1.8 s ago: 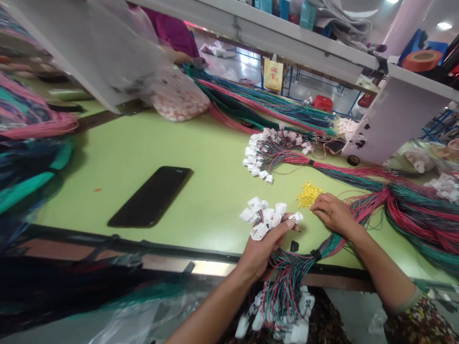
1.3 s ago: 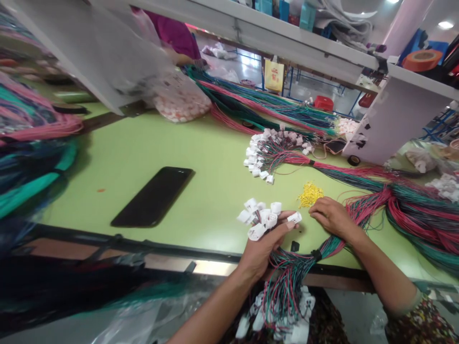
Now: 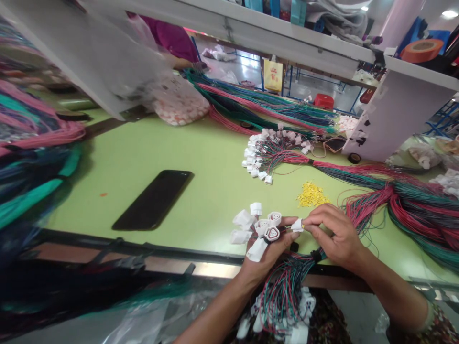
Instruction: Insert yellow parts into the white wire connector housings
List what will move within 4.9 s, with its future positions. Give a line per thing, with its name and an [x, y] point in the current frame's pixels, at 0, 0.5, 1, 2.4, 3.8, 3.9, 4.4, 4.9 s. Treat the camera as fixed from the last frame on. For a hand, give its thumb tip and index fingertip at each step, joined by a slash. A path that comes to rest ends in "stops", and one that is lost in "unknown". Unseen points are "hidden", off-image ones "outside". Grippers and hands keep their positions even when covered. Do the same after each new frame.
wire bundle with white connectors: [261, 229] [261, 230] [263, 231] [276, 218] [266, 213] [266, 213] [266, 214] [265, 226]
left hand: [298, 233]/[296, 222] [300, 233]/[299, 223] [298, 233]/[300, 222] [306, 231]/[305, 210] [296, 218]/[295, 212] [297, 218]/[295, 213] [297, 221]/[295, 214] [301, 230]/[298, 219]
right hand: [308, 225]/[300, 228] [306, 224]/[306, 221] [305, 226]/[306, 220] [304, 226]/[300, 219] [322, 213]/[317, 215] [321, 211]/[317, 214] [313, 214]/[309, 217] [310, 223]/[302, 223]

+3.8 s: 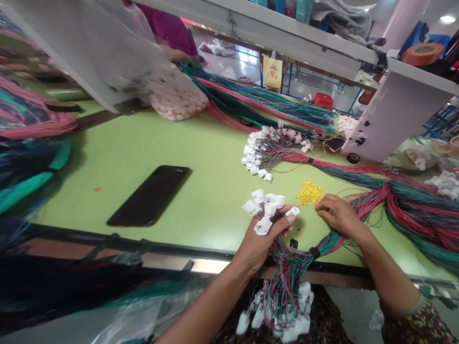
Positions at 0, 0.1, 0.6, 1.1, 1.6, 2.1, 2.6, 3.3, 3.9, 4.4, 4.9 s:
wire bundle with white connectors: [266, 210] [266, 210] [267, 211] [265, 224] [266, 225] [267, 226] [269, 227] [264, 208] [283, 227] [275, 213] [271, 212]
left hand: [297, 215]/[295, 210] [297, 216]/[295, 211] [297, 219]/[295, 212] [301, 228]/[297, 217] [300, 227]/[297, 217] [299, 227]/[299, 218] [301, 229]/[302, 220] [287, 206]/[296, 210] [309, 230]/[309, 232] [301, 218]/[303, 215] [299, 218]/[299, 215]
right hand: [321, 211]/[315, 214] [320, 209]/[315, 212] [312, 213]/[308, 215] [311, 221]/[302, 220] [311, 222]/[301, 222] [308, 222]/[304, 221] [306, 224]/[307, 218] [298, 315]/[297, 310] [312, 224]/[307, 217] [323, 203]/[319, 205] [317, 208]/[315, 211]

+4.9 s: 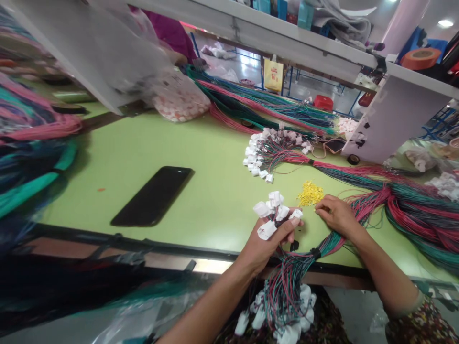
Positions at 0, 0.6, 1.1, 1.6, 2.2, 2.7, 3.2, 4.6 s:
wire bundle with white connectors: [273, 212] [273, 212] [272, 213] [273, 212] [273, 213] [272, 215] [276, 224] [283, 226]
left hand: [300, 218]/[300, 216] [299, 218]/[300, 215] [299, 218]/[298, 216] [299, 218]/[298, 215] [299, 219]/[298, 215] [301, 224]/[299, 217] [301, 228]/[301, 218] [305, 229]/[310, 224]
right hand: [318, 209]/[315, 212] [313, 214]/[313, 217] [318, 208]/[315, 211] [315, 208]/[316, 212] [313, 213]/[310, 210] [310, 213]/[309, 214] [312, 223]/[304, 222] [308, 222]/[311, 219]

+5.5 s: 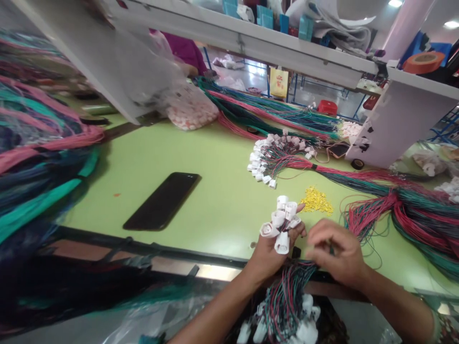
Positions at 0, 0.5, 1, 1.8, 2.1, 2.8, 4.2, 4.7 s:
wire bundle with white connectors: [282, 222] [288, 219] [283, 215] [278, 225] [279, 226] [280, 228] [280, 212] [296, 220]
left hand: [303, 225]/[307, 209] [312, 237]/[311, 219] [305, 227]/[304, 216] [305, 236]/[303, 226] [305, 236]/[305, 226] [305, 236]/[306, 226] [300, 215]/[302, 209] [303, 230]/[308, 229]
right hand: [300, 259]/[302, 257] [316, 227]/[309, 221] [325, 221]/[326, 222] [316, 229]/[305, 228] [316, 229]/[305, 228] [317, 230]/[308, 230] [298, 264]/[291, 258] [306, 235]/[309, 220]

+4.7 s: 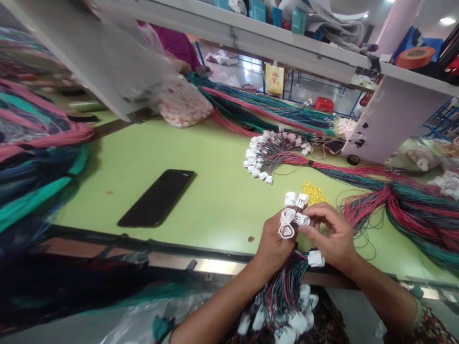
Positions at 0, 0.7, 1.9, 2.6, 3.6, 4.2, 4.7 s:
wire bundle with white connectors: [293, 214] [270, 201] [275, 210] [276, 217] [276, 227] [281, 225] [280, 216]
left hand: [300, 223]/[305, 222] [295, 207]/[293, 206] [300, 222]/[299, 218] [302, 232]/[300, 223] [302, 234]/[303, 226] [303, 233]/[303, 229] [297, 216]/[305, 219]
right hand: [302, 228]/[305, 213] [297, 252]/[299, 229] [325, 216]/[323, 219] [316, 220]/[312, 221] [309, 228]/[308, 227] [303, 234]/[305, 220] [295, 315]/[300, 323]

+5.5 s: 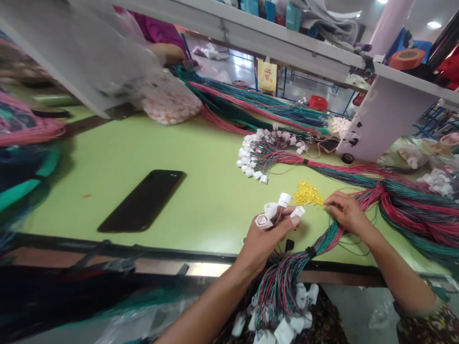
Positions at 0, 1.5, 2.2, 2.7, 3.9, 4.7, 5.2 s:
wire bundle with white connectors: [275, 211] [279, 216] [278, 231] [278, 233] [289, 240] [272, 224] [274, 222]
left hand: [300, 218]/[298, 211] [299, 225]/[298, 217] [299, 234]/[300, 222] [301, 233]/[303, 226] [299, 237]/[305, 246] [297, 224]/[297, 221] [298, 220]/[298, 219]
right hand: [328, 205]/[324, 206] [312, 221]/[312, 224] [313, 229]/[306, 230] [310, 227]/[307, 229] [307, 232]/[308, 218] [321, 210]/[321, 212] [310, 212]/[310, 214]

